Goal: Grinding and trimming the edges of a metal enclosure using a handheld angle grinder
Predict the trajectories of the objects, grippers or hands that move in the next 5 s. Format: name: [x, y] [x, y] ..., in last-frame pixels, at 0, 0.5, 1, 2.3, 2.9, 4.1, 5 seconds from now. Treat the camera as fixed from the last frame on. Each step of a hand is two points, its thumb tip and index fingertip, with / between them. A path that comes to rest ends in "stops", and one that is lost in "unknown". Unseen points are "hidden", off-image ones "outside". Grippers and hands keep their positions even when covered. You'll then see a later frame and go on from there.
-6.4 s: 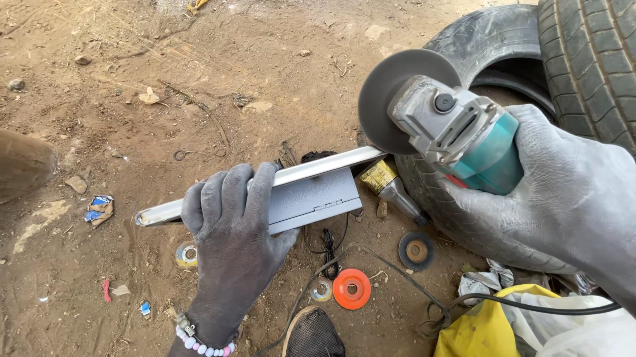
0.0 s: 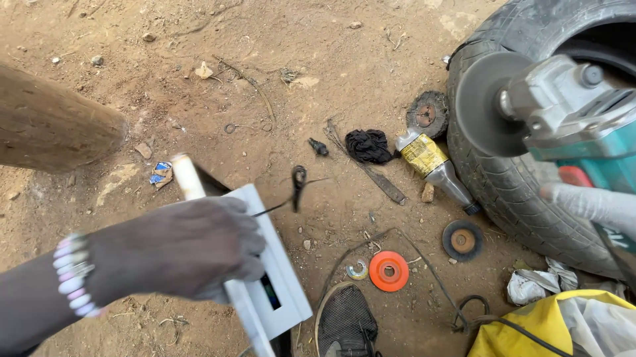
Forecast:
flat metal enclosure with purple label: [246, 273] [256, 183] [284, 154] [284, 150] [285, 154] [284, 146] [284, 141]
teal angle grinder: hidden hidden [620, 116] [482, 97] [467, 104] [508, 121] [527, 158]
left hand: [244, 285]/[246, 274] [263, 208]/[234, 191] [296, 177]/[268, 161] [315, 159]/[273, 144] [313, 166]/[273, 147] [314, 152]/[273, 135] [315, 148]/[277, 130]

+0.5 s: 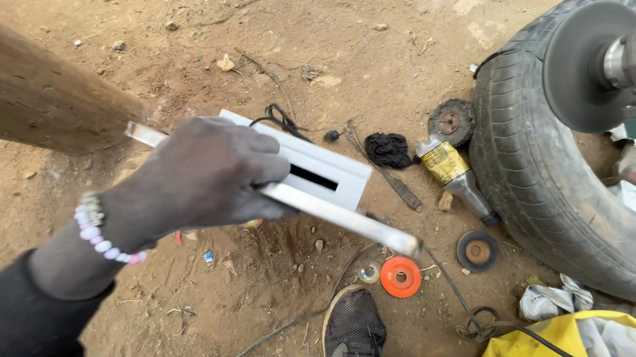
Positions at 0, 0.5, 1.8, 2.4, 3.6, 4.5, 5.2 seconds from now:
flat metal enclosure with purple label: [283, 183] [311, 155] [313, 151] [314, 156] [313, 148] [314, 143] [317, 141]
teal angle grinder: hidden outside [532, 114] [517, 120] [557, 140] [571, 180] [611, 156]
left hand: [288, 209]/[261, 191] [322, 180]/[294, 162] [344, 163]/[303, 145] [341, 170]/[302, 148] [342, 156]/[304, 136] stops

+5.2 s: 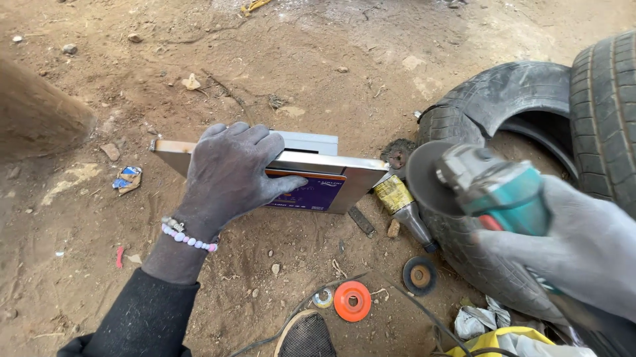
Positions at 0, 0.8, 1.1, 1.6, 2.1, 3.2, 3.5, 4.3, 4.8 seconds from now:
teal angle grinder: [505, 196] [454, 163] [449, 161] [451, 152] [453, 157] [456, 161] [452, 161] [464, 174] [488, 197]
right hand: [481, 231]/[519, 201] [421, 199]/[473, 166] [420, 198]/[469, 154] [420, 189]/[474, 155] [422, 196]/[458, 146] [433, 202]/[467, 145] [428, 204]/[477, 168] [433, 217]/[475, 178] [469, 238]/[508, 226]

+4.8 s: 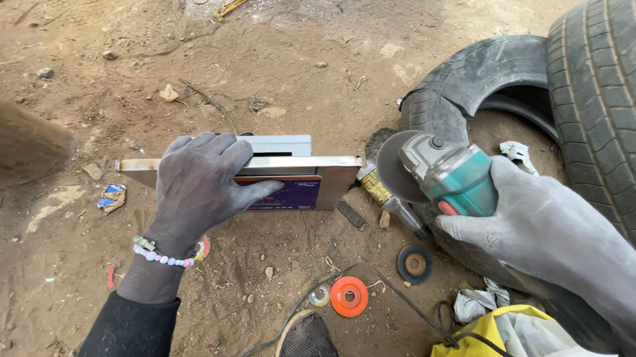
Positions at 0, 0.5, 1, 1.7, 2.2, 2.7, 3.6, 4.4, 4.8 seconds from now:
teal angle grinder: [460, 178] [464, 197] [450, 198] [435, 200] [459, 240] [455, 209] [450, 226] [456, 233] [449, 221]
right hand: [445, 223]/[484, 206] [442, 234]/[464, 187] [419, 245]/[429, 182] [400, 259]/[407, 185] [431, 285]/[451, 217] [452, 295]/[464, 225] [424, 289]/[435, 200] [440, 283]/[456, 213] [427, 269]/[452, 207]

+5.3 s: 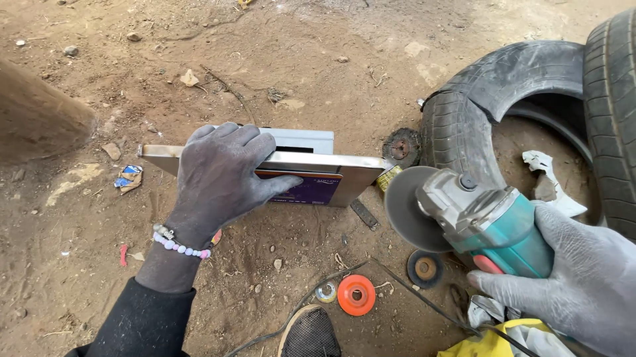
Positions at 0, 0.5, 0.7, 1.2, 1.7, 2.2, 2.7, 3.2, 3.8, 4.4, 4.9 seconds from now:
teal angle grinder: [502, 226] [494, 194] [517, 188] [484, 184] [479, 176] [488, 168] [473, 164] [475, 159] [465, 151] [463, 158] [469, 175]
right hand: [480, 276]/[511, 227] [461, 252]/[506, 212] [471, 248]/[521, 209] [452, 232]/[515, 205] [451, 229]/[505, 201] [461, 217]/[495, 194] [446, 209]/[490, 193] [448, 206]/[497, 185] [436, 201]/[459, 163] [434, 207]/[481, 184] [438, 219]/[474, 198]

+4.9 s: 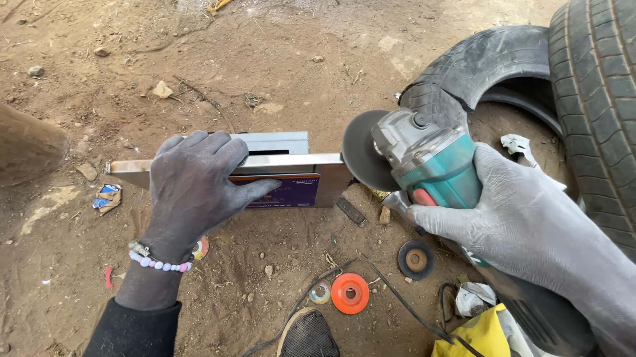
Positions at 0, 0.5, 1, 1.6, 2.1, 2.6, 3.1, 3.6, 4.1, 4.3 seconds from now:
teal angle grinder: [440, 167] [480, 156] [487, 159] [463, 193] [458, 180] [463, 187] [474, 196] [459, 168] [457, 164] [478, 168]
right hand: [413, 213]/[448, 189] [448, 205]/[468, 157] [448, 205]/[460, 149] [441, 249]/[478, 211] [436, 240]/[463, 203] [439, 241]/[462, 206] [447, 246]/[473, 211] [430, 229]/[457, 199] [427, 216]/[441, 191] [452, 214]/[475, 173]

